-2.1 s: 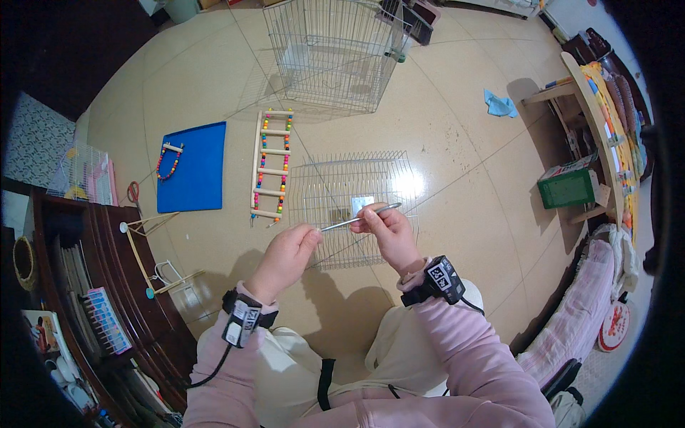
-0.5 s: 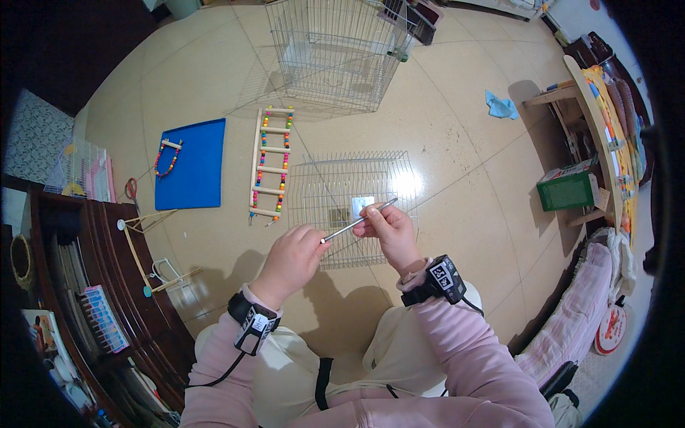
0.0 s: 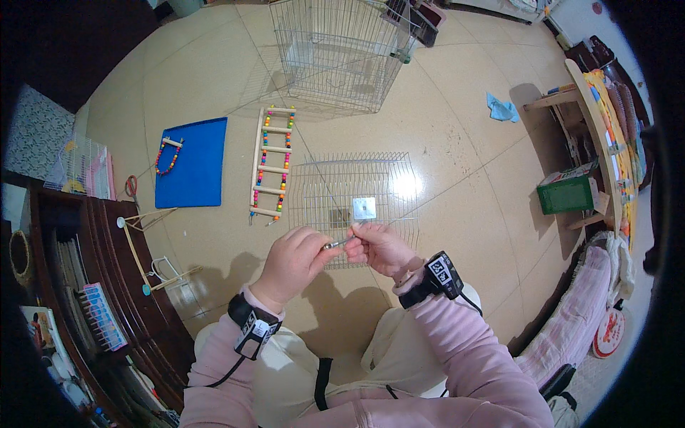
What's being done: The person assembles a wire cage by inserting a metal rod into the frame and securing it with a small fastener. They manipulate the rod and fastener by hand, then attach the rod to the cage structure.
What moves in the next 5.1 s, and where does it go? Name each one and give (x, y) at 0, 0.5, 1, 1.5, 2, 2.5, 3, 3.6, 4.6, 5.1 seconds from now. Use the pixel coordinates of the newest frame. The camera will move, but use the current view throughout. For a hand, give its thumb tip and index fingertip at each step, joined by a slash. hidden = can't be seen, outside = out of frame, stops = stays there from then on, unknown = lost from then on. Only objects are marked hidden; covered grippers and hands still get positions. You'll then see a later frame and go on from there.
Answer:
curved metal hook rod: (342, 243) (345, 249) (346, 239) (335, 243) (335, 247) (344, 262) (339, 247) (347, 253) (354, 248) (354, 239)
small metal nut: (326, 246) (337, 252) (312, 234) (313, 234) (314, 234) (314, 233) hidden hidden (324, 224) (314, 221)
left hand: (333, 253)/(327, 243) (345, 260)/(340, 246) (321, 238)/(318, 232) (307, 221)/(310, 215) (308, 221)/(318, 223) (306, 233)/(328, 229) (310, 226)/(315, 219) (313, 238)/(315, 236) (310, 221)/(319, 213) (313, 221)/(320, 214)
right hand: (358, 223)/(349, 235) (355, 231)/(345, 242) (356, 225)/(358, 230) (337, 247)/(337, 244) (335, 252)/(343, 261) (342, 260)/(352, 282) (339, 252)/(346, 257) (345, 257)/(353, 262) (354, 250)/(359, 262) (355, 241)/(353, 255)

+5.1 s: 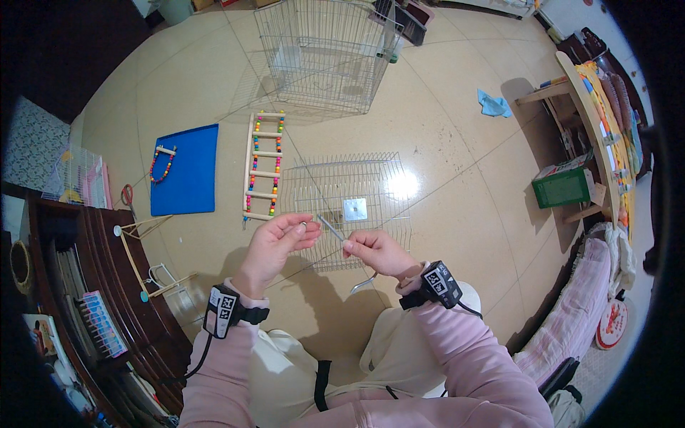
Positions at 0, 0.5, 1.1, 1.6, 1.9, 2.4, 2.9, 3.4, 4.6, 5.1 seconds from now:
curved metal hook rod: (345, 242) (366, 219) (365, 219) (362, 219) (362, 218) (383, 218) (396, 243) (425, 283) (348, 255) (340, 265)
small metal nut: (304, 225) (307, 227) (317, 232) hidden hidden hidden hidden hidden hidden (312, 242)
wire cage roof with metal plate: (347, 209) (347, 209) (347, 209) (347, 209) (347, 209) (347, 209) (365, 206) (373, 203) stops
left hand: (302, 225)/(310, 217) (305, 228)/(312, 221) (316, 236)/(324, 227) (313, 238)/(319, 230) (312, 239)/(318, 233) (272, 236)/(276, 230) (327, 254)/(335, 246) (335, 224)/(333, 218) (302, 238)/(307, 237) (303, 241)/(312, 232)
right hand: (345, 244)/(345, 258) (367, 212)/(356, 223) (367, 209)/(357, 218) (364, 211)/(353, 220) (363, 211)/(353, 221) (381, 214)/(377, 224) (394, 244)/(393, 253) (422, 282)/(419, 291) (349, 261)/(348, 268) (342, 270)/(340, 277)

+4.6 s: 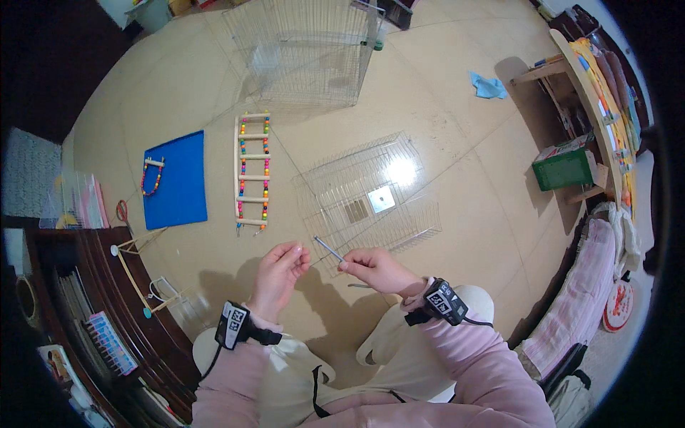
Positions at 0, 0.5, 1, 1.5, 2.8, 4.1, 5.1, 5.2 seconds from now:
curved metal hook rod: (342, 260) (334, 272) (334, 277) (336, 274) (339, 283) (337, 278) (337, 291) (337, 292)
small metal nut: hidden (303, 251) (303, 257) (304, 254) (327, 282) (304, 266) (315, 288) (315, 289)
left hand: (294, 246)/(299, 244) (294, 251)/(303, 240) (295, 255)/(301, 246) (298, 256)/(302, 245) (321, 289)/(323, 276) (301, 272)/(303, 260) (310, 294)/(312, 285) (310, 294)/(313, 286)
right hand: (344, 267)/(344, 273) (336, 278)/(335, 284) (336, 281)/(335, 287) (339, 280)/(338, 285) (343, 290)/(341, 286) (340, 284)/(348, 287) (343, 297)/(340, 293) (343, 299)/(340, 295)

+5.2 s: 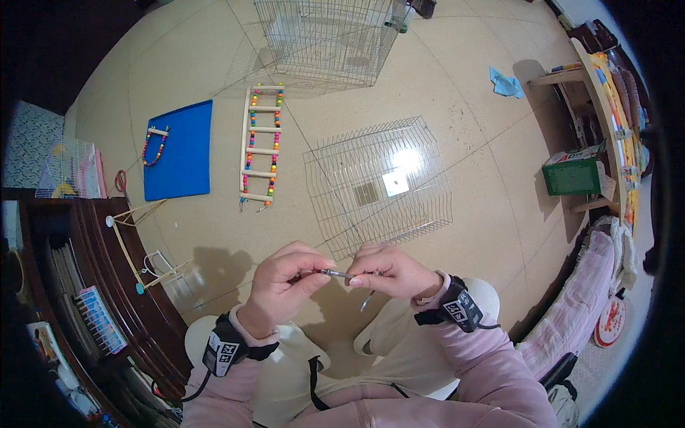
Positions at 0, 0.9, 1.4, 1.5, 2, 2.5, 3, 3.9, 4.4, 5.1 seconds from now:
small metal nut: (326, 272) (324, 275) (322, 271) (318, 269) (314, 264) (313, 261) (307, 254) (308, 246) (315, 253) (322, 253)
left hand: (320, 277)/(324, 268) (321, 281)/(318, 270) (320, 278)/(322, 260) (317, 275)/(318, 256) (312, 272)/(314, 254) (316, 270)/(318, 255) (304, 262)/(313, 253) (299, 246)/(315, 247) (300, 254)/(322, 250) (314, 257)/(330, 250)
right hand: (355, 285)/(351, 280) (354, 284)/(350, 281) (350, 284)/(349, 282) (351, 284)/(350, 283) (351, 281)/(348, 281) (350, 278)/(349, 280) (347, 282)/(353, 292) (345, 278)/(352, 300) (355, 276)/(369, 303) (357, 277)/(375, 304)

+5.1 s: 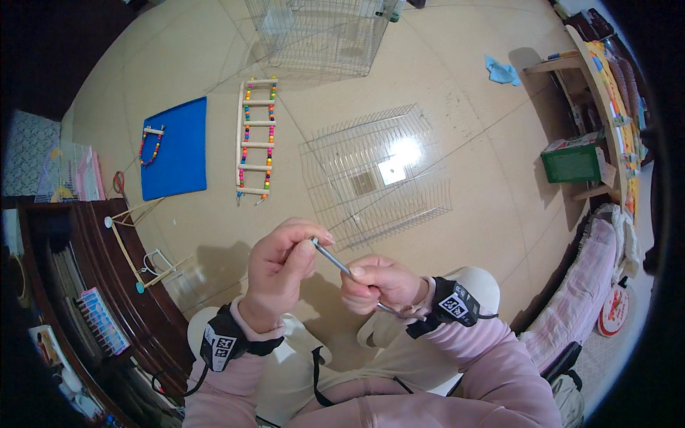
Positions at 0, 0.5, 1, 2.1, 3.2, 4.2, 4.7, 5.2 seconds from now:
curved metal hook rod: (349, 273) (355, 271) (349, 264) (351, 262) (340, 253) (343, 257) (349, 278) (347, 270)
small metal nut: (315, 241) (321, 240) (314, 240) (319, 236) (313, 233) (308, 237) (320, 257) (338, 231)
left hand: (306, 245)/(323, 238) (314, 243)/(328, 238) (310, 244)/(319, 240) (315, 235)/(325, 235) (306, 229)/(321, 228) (310, 241)/(317, 233) (326, 261)/(333, 255) (322, 244)/(337, 253)
right hand: (352, 265)/(372, 293) (358, 263)/(378, 289) (353, 260)/(370, 284) (354, 258)/(369, 282) (342, 258)/(363, 265) (343, 265)/(360, 267) (351, 290)/(363, 291) (350, 278)/(361, 289)

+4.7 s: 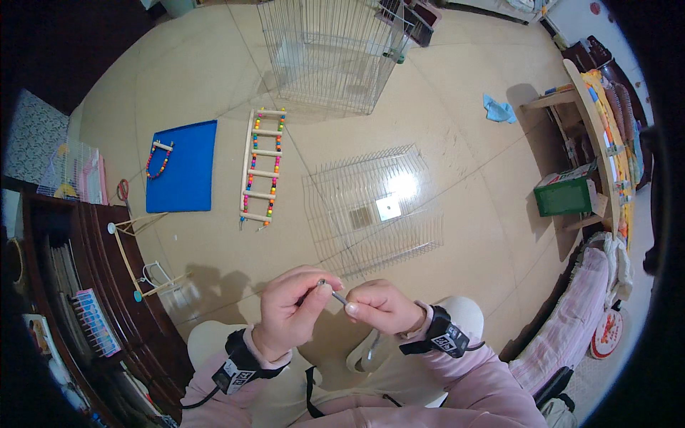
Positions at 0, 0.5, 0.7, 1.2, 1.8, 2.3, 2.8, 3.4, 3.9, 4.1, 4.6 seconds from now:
curved metal hook rod: (346, 303) (344, 296) (346, 283) (380, 255) (414, 253) (382, 228) (360, 235) (370, 243) (368, 243) (378, 253) (401, 259)
small metal nut: (322, 282) (339, 261) (346, 252) (361, 232) (434, 231) hidden hidden hidden hidden (356, 226) (374, 240)
left hand: (327, 286)/(334, 281) (325, 271)/(337, 280) (326, 251)/(340, 261) (369, 234)/(367, 230) (443, 231)/(438, 230) (381, 201)/(381, 205) (321, 198)/(331, 205) (338, 209)/(350, 220) (339, 210)/(351, 217) (351, 216)/(364, 219) (381, 243)/(377, 234)
right hand: (347, 313)/(357, 315) (346, 303)/(355, 313) (348, 285)/(354, 305) (379, 262)/(386, 265) (418, 259)/(415, 263) (388, 234)/(386, 241) (366, 241)/(363, 241) (374, 245)/(366, 248) (374, 246)/(366, 254) (383, 251)/(374, 263) (410, 258)/(401, 262)

